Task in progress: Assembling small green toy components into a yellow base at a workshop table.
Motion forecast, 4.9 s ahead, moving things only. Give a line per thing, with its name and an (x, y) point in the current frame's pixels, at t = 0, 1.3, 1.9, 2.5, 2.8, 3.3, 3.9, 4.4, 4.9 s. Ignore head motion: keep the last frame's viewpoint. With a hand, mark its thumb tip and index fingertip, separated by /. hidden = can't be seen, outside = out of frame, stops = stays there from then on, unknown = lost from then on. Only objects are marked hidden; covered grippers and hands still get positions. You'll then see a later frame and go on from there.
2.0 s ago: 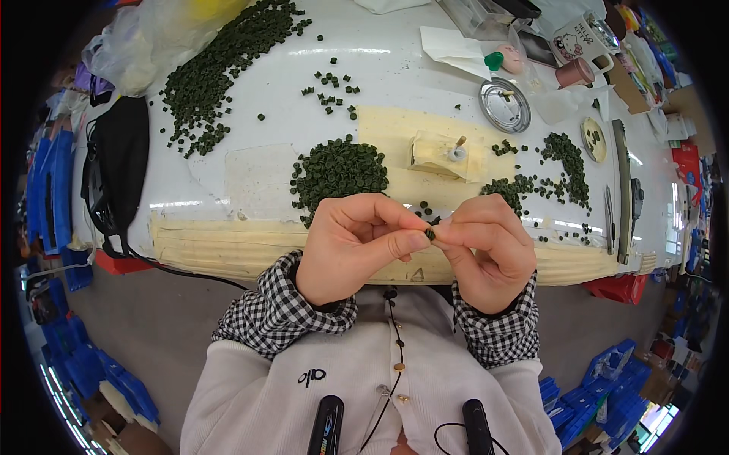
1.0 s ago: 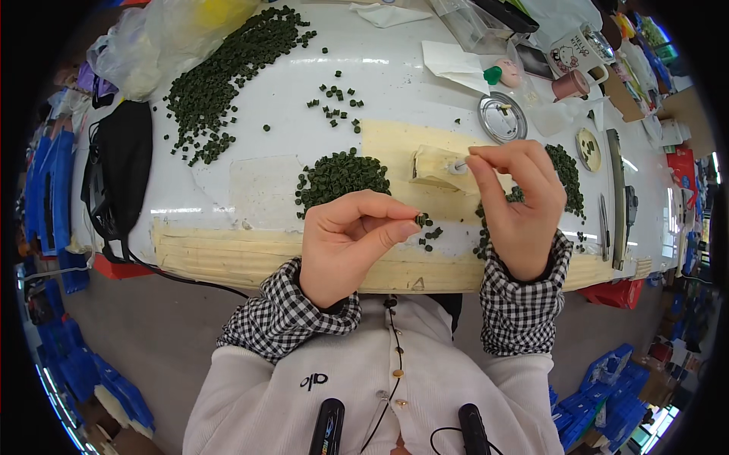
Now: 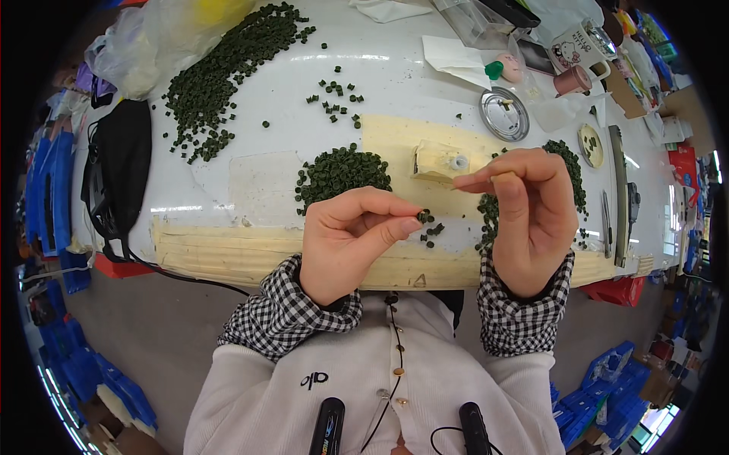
needle tool with wooden handle: (487, 180) (461, 153) stops
right hand: (482, 179)/(488, 173) (434, 242)/(426, 208) (434, 246)/(425, 214) (439, 248)/(428, 214) (439, 248)/(428, 213) (438, 247)/(428, 212) (439, 248)/(429, 213) (438, 246)/(427, 211) (435, 241)/(427, 208)

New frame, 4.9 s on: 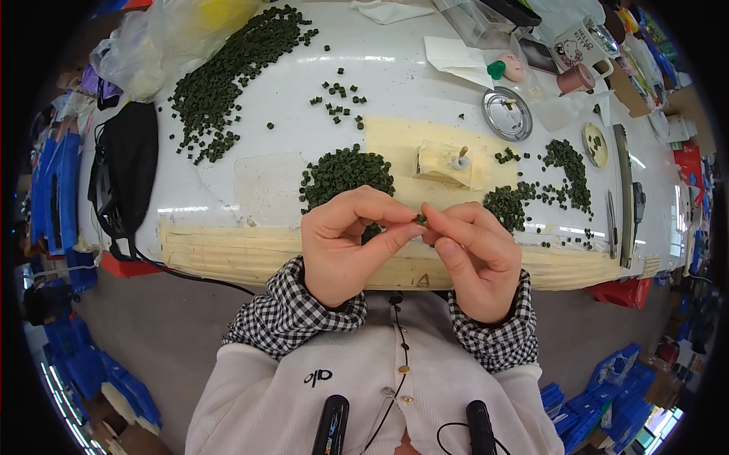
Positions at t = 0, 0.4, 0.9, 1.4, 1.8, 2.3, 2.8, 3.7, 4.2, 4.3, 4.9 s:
small green toy component: (420, 218) (420, 216) (428, 226) (429, 247) (432, 237) (431, 234) (427, 226) (426, 225) (430, 231) (433, 236) hidden
left hand: (406, 234)/(407, 219) (405, 232)/(407, 213) (411, 238)/(422, 219) (410, 254)/(426, 238) (411, 245)/(423, 228) (414, 243)/(422, 224) (412, 236)/(418, 215) (412, 236)/(418, 216) (411, 234)/(422, 221) (416, 240)/(425, 227) (378, 231)/(392, 219)
right hand: (437, 241)/(428, 207) (436, 243)/(427, 208) (432, 232)/(440, 219) (426, 249)/(433, 239) (434, 241)/(435, 230) (435, 241)/(437, 225) (433, 249)/(432, 220) (433, 251)/(429, 221) (437, 253)/(434, 225) (450, 248)/(449, 220) (491, 213)/(494, 206)

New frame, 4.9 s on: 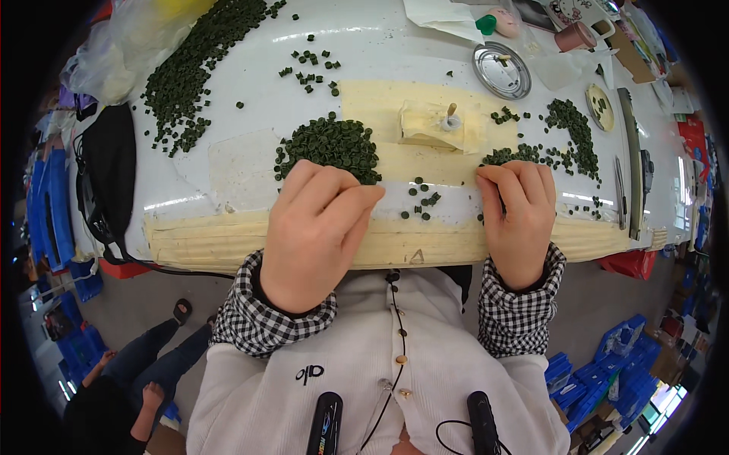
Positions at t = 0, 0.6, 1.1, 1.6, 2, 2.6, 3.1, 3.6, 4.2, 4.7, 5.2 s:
small green toy component: hidden hidden hidden hidden (278, 153) (404, 192) (412, 201) (418, 204) (419, 188) (406, 184) (407, 183)
small green toy cap: hidden hidden hidden (472, 196) (470, 195) (445, 203) (422, 204) (422, 203) (422, 188) (409, 184) (410, 183)
left hand: (363, 206)/(377, 192) (352, 231)/(353, 220) (364, 206)/(365, 196) (348, 182)/(342, 169) (251, 147)/(284, 125) (384, 197)/(403, 172) (396, 207)/(409, 195) (399, 202)/(413, 203) (400, 205)/(404, 175) (391, 196)/(393, 170) (388, 193)/(394, 169)
right hand: (490, 180)/(493, 172) (493, 184)/(498, 170) (480, 199)/(481, 182) (474, 207)/(468, 184) (470, 207)/(469, 181) (442, 214)/(443, 192) (425, 213)/(427, 193) (425, 210)/(428, 188) (421, 211)/(423, 177) (416, 210)/(416, 173) (420, 210)/(417, 178)

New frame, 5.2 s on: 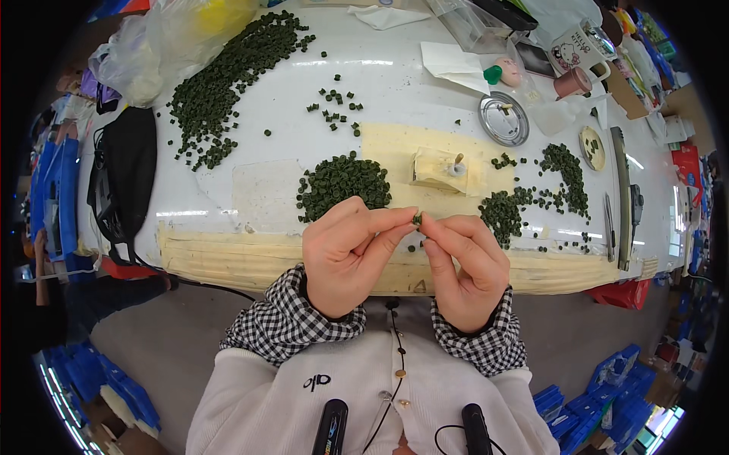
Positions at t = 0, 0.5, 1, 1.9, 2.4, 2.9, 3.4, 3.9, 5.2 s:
small green toy component: (417, 220) (421, 224) (426, 229) (427, 231) (426, 232) (427, 236) (425, 237) (422, 240) (432, 218)
small green toy cap: (419, 220) (423, 224) (428, 229) (429, 231) (428, 232) hidden hidden hidden hidden
left hand: (399, 228)/(407, 208) (406, 232)/(413, 214) (408, 234)/(416, 217) (409, 237)/(417, 218) (408, 241)/(416, 220) (412, 246)/(409, 229) (410, 242)/(409, 229) (406, 243)/(409, 229) (412, 231)/(417, 209)
right hand: (426, 244)/(426, 216) (432, 244)/(428, 221) (436, 237)/(440, 221) (434, 237)/(439, 221) (435, 237)/(439, 223) (433, 234)/(438, 226) (432, 235)/(435, 227) (434, 237)/(432, 230) (445, 232)/(442, 215)

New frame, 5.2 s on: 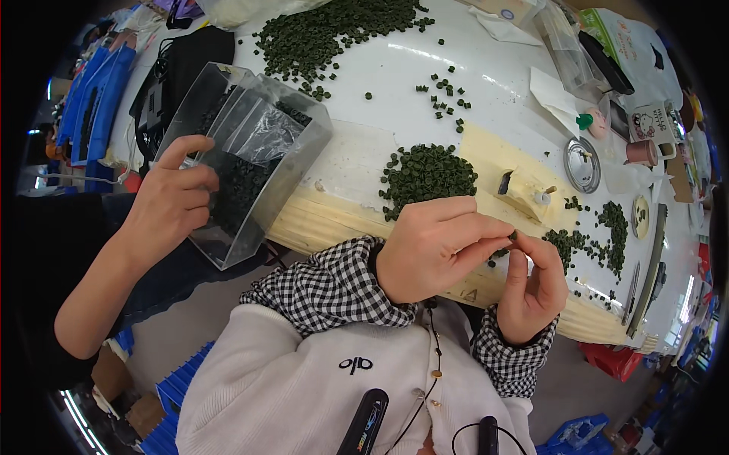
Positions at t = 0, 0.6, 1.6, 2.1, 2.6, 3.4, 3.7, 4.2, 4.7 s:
needle tool with wooden handle: (550, 190) (550, 190) (550, 190) (549, 188) (568, 230) (549, 227) (581, 212) (553, 192) (553, 192)
small green toy component: (513, 235) (512, 238) (509, 227) (504, 215) (507, 219) (507, 221) (507, 222) (463, 210) (434, 189)
clear plastic bin of dark parts: (241, 162) (241, 162) (241, 162) (241, 162) (241, 162) (241, 162) (241, 162) (241, 162) (195, 127)
left hand: (493, 242)/(508, 224) (495, 243)/(505, 228) (493, 232)/(507, 215) (487, 218)/(500, 203) (487, 222)/(501, 206) unknown
right hand: (515, 251)/(519, 235) (515, 251)/(518, 235) (552, 236)/(563, 219) (552, 196)/(561, 194) (570, 228)/(580, 224) (557, 227)/(556, 217) (595, 213)/(589, 207) (564, 185)/(579, 154) (231, 57)/(227, 49)

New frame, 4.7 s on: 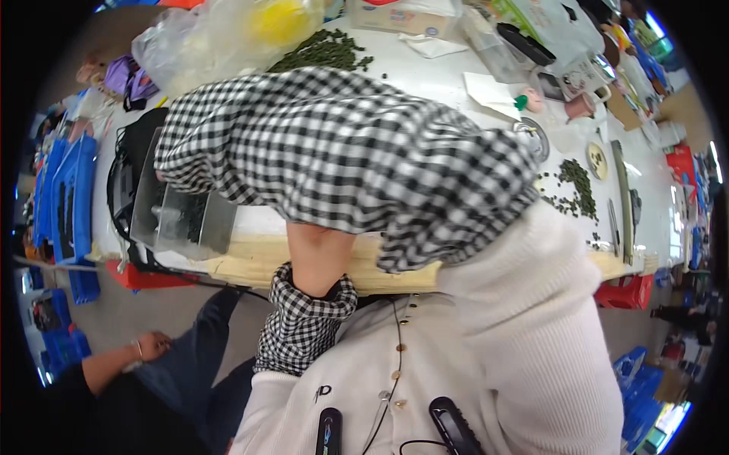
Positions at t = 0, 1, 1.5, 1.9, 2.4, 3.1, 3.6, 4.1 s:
small green toy component: (417, 206) (364, 192) (365, 183) (366, 183) (365, 182) (360, 181) (393, 199) (397, 202)
clear plastic bin of dark parts: (182, 205) (670, 149) (622, 127) (614, 130) stops
left hand: (357, 206)/(350, 187) (366, 199)/(365, 186) (362, 189)/(360, 179) (362, 190)/(360, 180) (362, 189)/(360, 179) (358, 188)/(357, 177) (388, 205)/(387, 191) (392, 208)/(392, 197)
right hand: (203, 131)/(196, 124) (687, 155)/(688, 151) (637, 131)/(639, 133) (626, 130)/(632, 133) (635, 131)/(632, 131) (653, 130)/(646, 126) (684, 211)/(680, 201) (639, 149)/(641, 154)

